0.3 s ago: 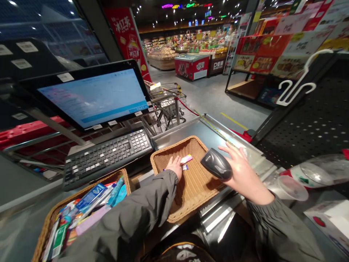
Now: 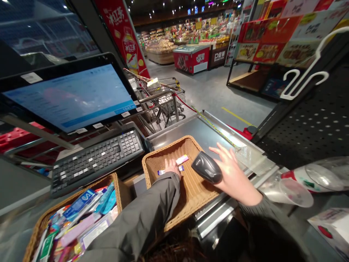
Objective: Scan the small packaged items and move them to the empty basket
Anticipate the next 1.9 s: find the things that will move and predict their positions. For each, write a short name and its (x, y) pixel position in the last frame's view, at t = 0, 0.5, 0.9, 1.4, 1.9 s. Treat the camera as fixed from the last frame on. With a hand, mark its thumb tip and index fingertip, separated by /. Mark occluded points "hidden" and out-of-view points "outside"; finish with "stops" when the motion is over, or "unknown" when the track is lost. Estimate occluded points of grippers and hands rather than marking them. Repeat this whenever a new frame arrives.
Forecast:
small pink and white packet: (182, 159) (182, 159) (184, 161) (186, 161) (189, 165)
left hand: (182, 173)/(177, 162) (185, 174)/(178, 163) (185, 171)/(178, 164) (181, 166)/(180, 164) (182, 169)/(184, 163)

